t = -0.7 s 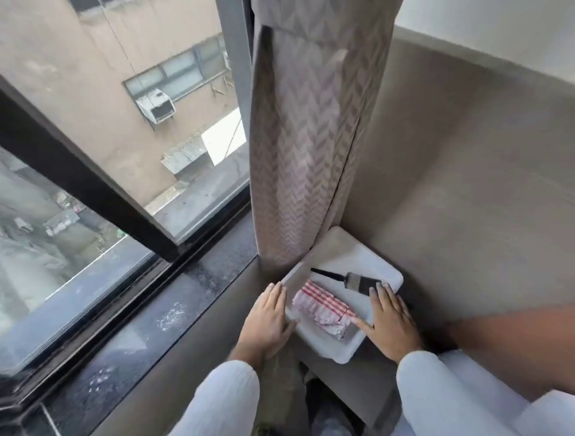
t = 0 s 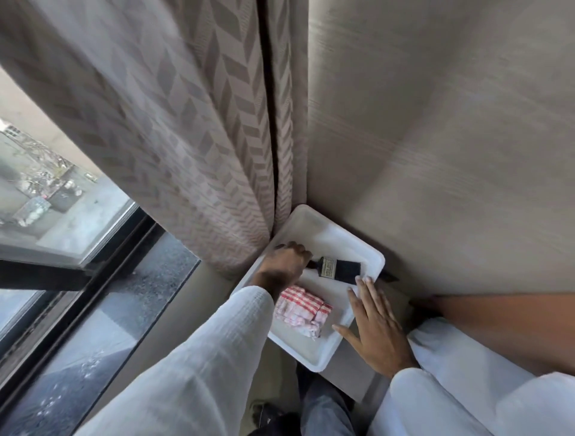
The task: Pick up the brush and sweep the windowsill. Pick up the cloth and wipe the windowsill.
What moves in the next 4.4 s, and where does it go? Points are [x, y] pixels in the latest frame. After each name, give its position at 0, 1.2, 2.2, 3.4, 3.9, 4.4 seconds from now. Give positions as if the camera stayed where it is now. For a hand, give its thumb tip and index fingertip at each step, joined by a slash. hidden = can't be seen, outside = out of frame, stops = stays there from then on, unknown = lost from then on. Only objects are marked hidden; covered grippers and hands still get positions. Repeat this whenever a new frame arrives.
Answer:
black-handled paintbrush: [326, 267] outside outside [95, 273] [160, 237] [162, 238]
left hand: [299, 266]/[303, 259] outside outside [95, 293]/[90, 280] [138, 275]/[139, 264] [262, 296]/[267, 279]
right hand: [336, 321]/[353, 288] [143, 358]/[147, 291] [150, 358]/[149, 289] [174, 328]/[171, 273] [179, 328]/[173, 273] [314, 334]/[336, 301]

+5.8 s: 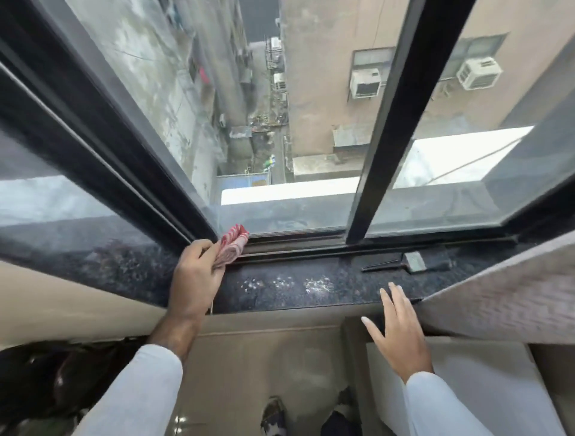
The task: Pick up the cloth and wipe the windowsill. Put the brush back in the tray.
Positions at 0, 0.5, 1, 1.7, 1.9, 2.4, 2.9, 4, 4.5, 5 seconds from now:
black-handled paintbrush: [411, 263] [411, 263] [411, 263] [411, 263] [411, 263] [411, 263] [411, 263] [411, 263] [411, 263] [375, 271]
red and white checked cloth: [230, 246] [281, 243] [336, 238] [220, 280] [242, 268] [347, 262] [319, 357] outside [456, 406] [456, 406]
left hand: [221, 264]/[222, 248] [264, 264]/[271, 248] [311, 245]/[318, 239] [211, 296]/[215, 296] [247, 288]/[243, 288] [327, 281]/[336, 271] [297, 352]/[295, 349] [426, 385]/[428, 361] [302, 309]/[280, 282] [298, 311]/[277, 282]
right hand: [367, 319]/[384, 293] [366, 332]/[384, 290] [366, 334]/[385, 290] [364, 337]/[384, 290] [364, 338]/[384, 290] [366, 337]/[386, 289] [387, 355]/[403, 312] [451, 417]/[477, 396] [357, 320]/[371, 294] [365, 280]/[357, 276]

